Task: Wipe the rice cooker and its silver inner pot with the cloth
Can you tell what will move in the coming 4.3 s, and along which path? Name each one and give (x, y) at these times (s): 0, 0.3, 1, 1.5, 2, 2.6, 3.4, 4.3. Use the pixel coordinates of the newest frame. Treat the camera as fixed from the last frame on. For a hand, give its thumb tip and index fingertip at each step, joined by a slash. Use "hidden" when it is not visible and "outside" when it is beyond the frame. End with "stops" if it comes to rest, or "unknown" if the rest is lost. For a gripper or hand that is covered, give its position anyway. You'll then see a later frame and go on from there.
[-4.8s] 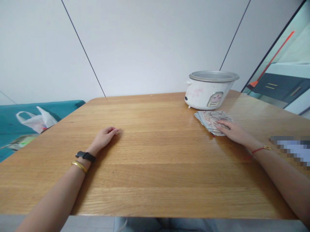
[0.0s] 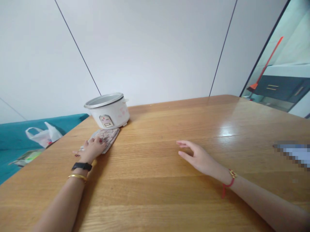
right hand: (180, 150)/(177, 142) (185, 138)/(183, 135) (201, 130)/(198, 131) (196, 135)/(193, 134) stops

